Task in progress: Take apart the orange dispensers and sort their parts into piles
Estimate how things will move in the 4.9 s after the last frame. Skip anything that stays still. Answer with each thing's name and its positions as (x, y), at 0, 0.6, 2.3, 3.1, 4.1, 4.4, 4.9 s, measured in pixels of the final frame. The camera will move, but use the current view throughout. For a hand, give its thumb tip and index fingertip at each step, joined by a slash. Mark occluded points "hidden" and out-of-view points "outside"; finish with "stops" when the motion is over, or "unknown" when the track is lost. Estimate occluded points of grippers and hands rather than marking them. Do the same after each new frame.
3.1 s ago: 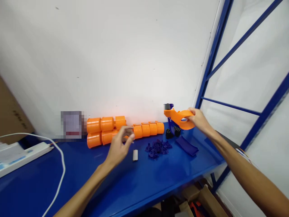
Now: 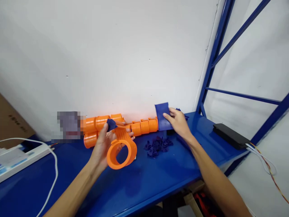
orange tape dispenser body: (121, 149) (125, 158) hidden (125, 157) stops
curved blue plastic cover: (163, 116) (187, 140) (184, 140) stops
small blue plastic side clip: (111, 124) (124, 130) (155, 111) hidden hidden hidden hidden
small black roller: hidden hidden hidden (125, 129) (183, 116) (174, 112) (170, 122)
left hand: (111, 122)/(123, 123) (125, 127)/(134, 132) unknown
right hand: (163, 113)/(163, 115) (186, 135)/(190, 136) (152, 114)/(151, 117) (146, 131)/(146, 130) (183, 115)/(183, 114) (174, 114)/(175, 113) (170, 121)/(169, 120)

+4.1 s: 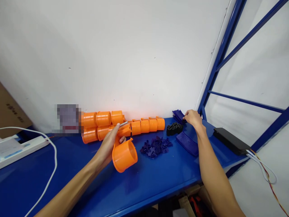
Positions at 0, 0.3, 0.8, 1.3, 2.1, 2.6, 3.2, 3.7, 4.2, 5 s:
orange tape dispenser body: (124, 151) (124, 152) (124, 153) (125, 153) (128, 156) (121, 162) (100, 140) (107, 144) stops
small black roller: (184, 118) (175, 113) (170, 123) (170, 126) hidden hidden hidden hidden hidden hidden
thin metal cutter blade: (123, 124) (124, 124) (124, 124) (125, 124) (130, 126) (134, 131) (141, 140) (131, 151) stops
left hand: (122, 123)/(127, 125) (123, 123)/(128, 125) (123, 124)/(128, 125) (123, 124)/(129, 124) (126, 125)/(129, 133) (138, 136)/(135, 139) (110, 116)/(103, 126) (112, 118)/(106, 127) (113, 118)/(107, 126) (114, 119)/(109, 126)
right hand: (184, 117)/(184, 116) (176, 115)/(176, 114) (170, 122)/(169, 121) (171, 123)/(170, 123) (163, 112)/(161, 114) (137, 133)/(141, 135) (142, 145)/(147, 145) (133, 151)/(137, 154) (129, 148)/(132, 147) (131, 156)/(132, 153)

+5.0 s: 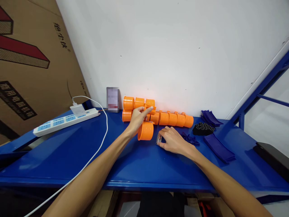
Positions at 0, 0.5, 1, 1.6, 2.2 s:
orange tape dispenser body: (146, 128) (147, 129) (152, 128) (166, 106) (159, 107)
left hand: (154, 107)/(148, 113) (155, 107)/(149, 113) (148, 102)/(149, 111) (155, 117)/(149, 125) (151, 115)/(147, 123)
right hand: (159, 143)/(160, 141) (158, 143)/(159, 140) (156, 136)/(159, 141) (170, 101)/(173, 106) (165, 103)/(166, 106)

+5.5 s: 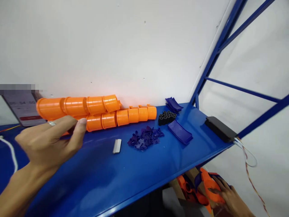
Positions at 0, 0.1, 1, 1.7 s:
orange tape dispenser body: (211, 186) (219, 189) (240, 198) (112, 159)
curved blue plastic cover: (198, 180) (204, 182) (211, 200) (110, 126)
left hand: (84, 118)/(74, 133) (85, 118)/(75, 134) (106, 128)/(106, 135) (120, 136)/(121, 132)
right hand: (218, 199)/(212, 192) (227, 202)/(219, 193) outside (93, 175)/(99, 151)

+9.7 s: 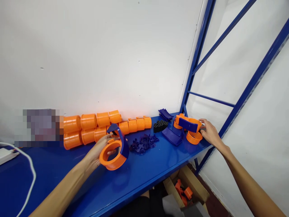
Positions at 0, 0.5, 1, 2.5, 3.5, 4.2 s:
orange tape dispenser body: (116, 152) (121, 150) (122, 150) (98, 150) (119, 155) (123, 155)
curved blue plastic cover: (125, 142) (127, 137) (120, 135) (135, 137) (168, 137) (171, 134)
small blue plastic side clip: (114, 127) (117, 126) (115, 126) (92, 122) (119, 130) (125, 131)
right hand: (204, 131)/(199, 121) (135, 132)/(132, 128) (123, 131)/(118, 129) (135, 129)/(136, 134) (161, 121)/(161, 122) (125, 134)/(127, 133)

